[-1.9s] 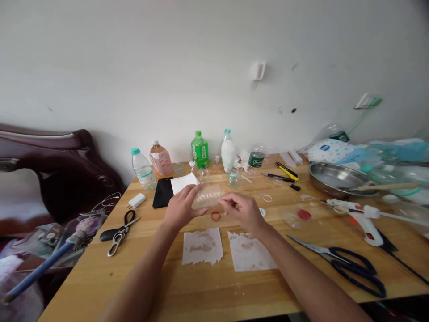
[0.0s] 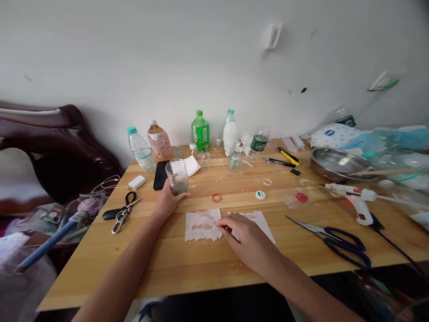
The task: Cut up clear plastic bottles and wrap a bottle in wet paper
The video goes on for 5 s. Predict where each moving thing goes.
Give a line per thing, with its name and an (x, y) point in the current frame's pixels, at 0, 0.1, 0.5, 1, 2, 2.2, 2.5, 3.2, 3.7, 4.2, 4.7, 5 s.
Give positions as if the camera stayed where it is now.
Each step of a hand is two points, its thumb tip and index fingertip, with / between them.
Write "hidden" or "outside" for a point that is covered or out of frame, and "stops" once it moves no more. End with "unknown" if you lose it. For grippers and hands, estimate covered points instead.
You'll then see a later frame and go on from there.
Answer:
clear ribbed cut bottle with teal cap: (178, 179) (175, 179) (175, 182) (173, 181) (180, 183) (196, 179) (203, 180) (208, 191) (212, 195) stops
clear cut-off bottle top: hidden hidden (174, 169) (212, 186) (213, 176) (231, 164) (232, 166) (224, 185) (224, 187) (225, 188) (223, 190) (222, 190)
left hand: (190, 193)/(179, 177) (187, 192)/(175, 174) (189, 188)/(178, 171) (184, 186)/(172, 172) (188, 188)/(176, 171) (199, 188)/(192, 167) (205, 189)/(201, 166) (210, 200)/(213, 177) (215, 202)/(216, 180) (218, 205)/(217, 179) (219, 204)/(213, 184) (220, 203)/(215, 188)
right hand: (224, 229)/(219, 232) (223, 219)/(218, 221) (185, 182)/(184, 180) (265, 227)/(262, 214) (213, 186)/(209, 175) (229, 164)/(227, 156) (232, 170)/(232, 159) (216, 186)/(213, 177) (222, 179)/(215, 182) (220, 183)/(214, 185) (224, 183)/(215, 185) (224, 182)/(215, 184)

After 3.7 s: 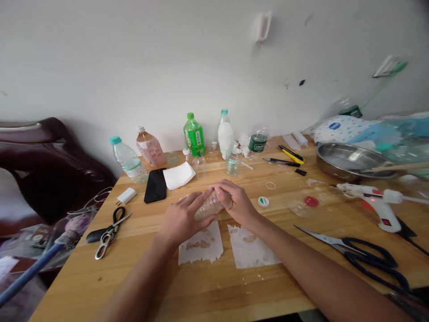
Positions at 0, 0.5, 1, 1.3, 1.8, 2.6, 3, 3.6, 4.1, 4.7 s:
clear cut-off bottle top: (219, 199) (221, 199) (219, 202) (217, 202) (220, 204) (221, 209) (222, 205) (215, 199) (219, 203) (217, 203)
left hand: (211, 215)/(211, 190) (215, 218)/(212, 188) (216, 217)/(209, 194) (217, 216)/(211, 197) (215, 211)/(213, 194) (219, 220)/(211, 195) (223, 217)/(213, 192) (205, 209)/(201, 186) (209, 213)/(209, 191) (201, 213)/(205, 194)
right hand: (217, 189)/(209, 192) (215, 193)/(208, 195) (219, 194)/(209, 195) (219, 192)/(209, 195) (219, 186)/(215, 199) (217, 191)/(217, 205) (218, 186)/(217, 198) (213, 215)/(204, 202) (211, 212)/(203, 212) (209, 217)/(201, 214)

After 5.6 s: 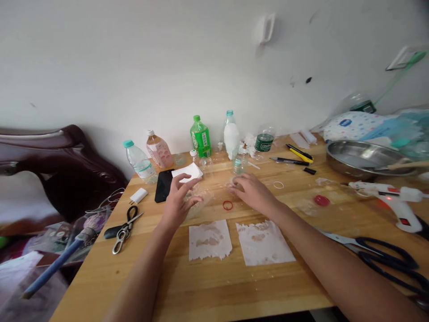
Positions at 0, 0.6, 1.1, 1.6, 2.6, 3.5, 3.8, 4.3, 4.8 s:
clear ribbed cut bottle with teal cap: (197, 199) (184, 202) (186, 192) (188, 191) outside (177, 287) (191, 203) (211, 197) (217, 202)
clear cut-off bottle top: (233, 185) hidden hidden hidden (231, 194) (231, 194) (229, 185) (230, 188) (233, 193)
left hand: (202, 198)/(198, 182) (180, 186)/(179, 183) (177, 183)/(180, 183) (182, 181)/(182, 186) unknown
right hand: (230, 189)/(233, 190) (185, 195)/(184, 191) (187, 185)/(187, 189) (192, 185)/(192, 190) unknown

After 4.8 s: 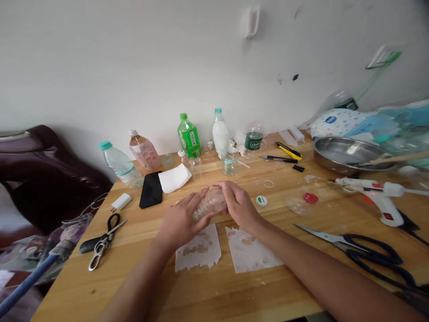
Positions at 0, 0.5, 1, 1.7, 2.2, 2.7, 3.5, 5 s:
clear ribbed cut bottle with teal cap: (204, 207) (210, 210) (208, 213) (207, 215) (203, 211) (205, 217) (205, 211) (211, 212)
clear cut-off bottle top: (219, 199) (219, 203) (216, 205) (212, 209) (209, 207) (222, 212) (216, 207) (221, 204)
left hand: (211, 213)/(208, 190) (219, 220)/(209, 195) (220, 222)/(209, 190) (219, 225)/(210, 196) (218, 221)/(203, 179) (217, 233)/(209, 199) (221, 223)/(211, 200) (222, 222)/(211, 198)
right hand: (223, 185)/(213, 190) (222, 189)/(216, 198) (218, 193)/(212, 200) (218, 200)/(207, 201) (215, 201)/(204, 193) (216, 214)/(210, 204) (220, 200)/(209, 200) (226, 188)/(216, 197)

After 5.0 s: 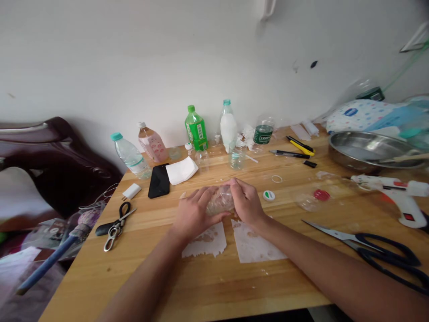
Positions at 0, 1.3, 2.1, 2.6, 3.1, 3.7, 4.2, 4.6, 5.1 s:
clear ribbed cut bottle with teal cap: (217, 204) (214, 202) (213, 203) (212, 199) (208, 197) (209, 203) (209, 206) (157, 199) outside
clear cut-off bottle top: (228, 196) (231, 196) (229, 197) (227, 194) (223, 190) (219, 196) (218, 202) (163, 174) outside
left hand: (228, 213)/(218, 190) (223, 217)/(219, 186) (221, 214)/(218, 189) (218, 208)/(218, 188) (215, 207)/(211, 183) (218, 214)/(212, 189) (216, 217)/(211, 193) (159, 199)/(157, 181) outside
right hand: (232, 180)/(223, 189) (221, 203)/(221, 170) (219, 201)/(219, 171) (220, 193)/(220, 177) (227, 180)/(223, 171) (218, 189)/(213, 192) (216, 194)/(211, 196) (284, 189)/(269, 174) unknown

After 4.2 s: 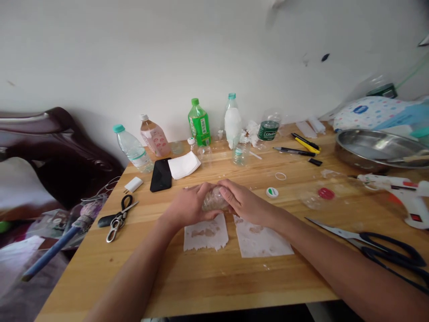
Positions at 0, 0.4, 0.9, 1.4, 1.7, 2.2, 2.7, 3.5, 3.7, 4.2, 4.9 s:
clear ribbed cut bottle with teal cap: (211, 200) (159, 191) outside outside outside outside (190, 243) (165, 187) (165, 194) (199, 236) (179, 240)
clear cut-off bottle top: (221, 196) (166, 166) outside (207, 289) (214, 293) (181, 316) hidden hidden hidden (187, 209) (180, 209)
left hand: (219, 211)/(214, 187) (162, 190)/(159, 173) outside outside/(157, 297) outside/(182, 295) outside/(197, 275) unknown
right hand: (219, 188)/(214, 190) (293, 183)/(276, 168) unknown

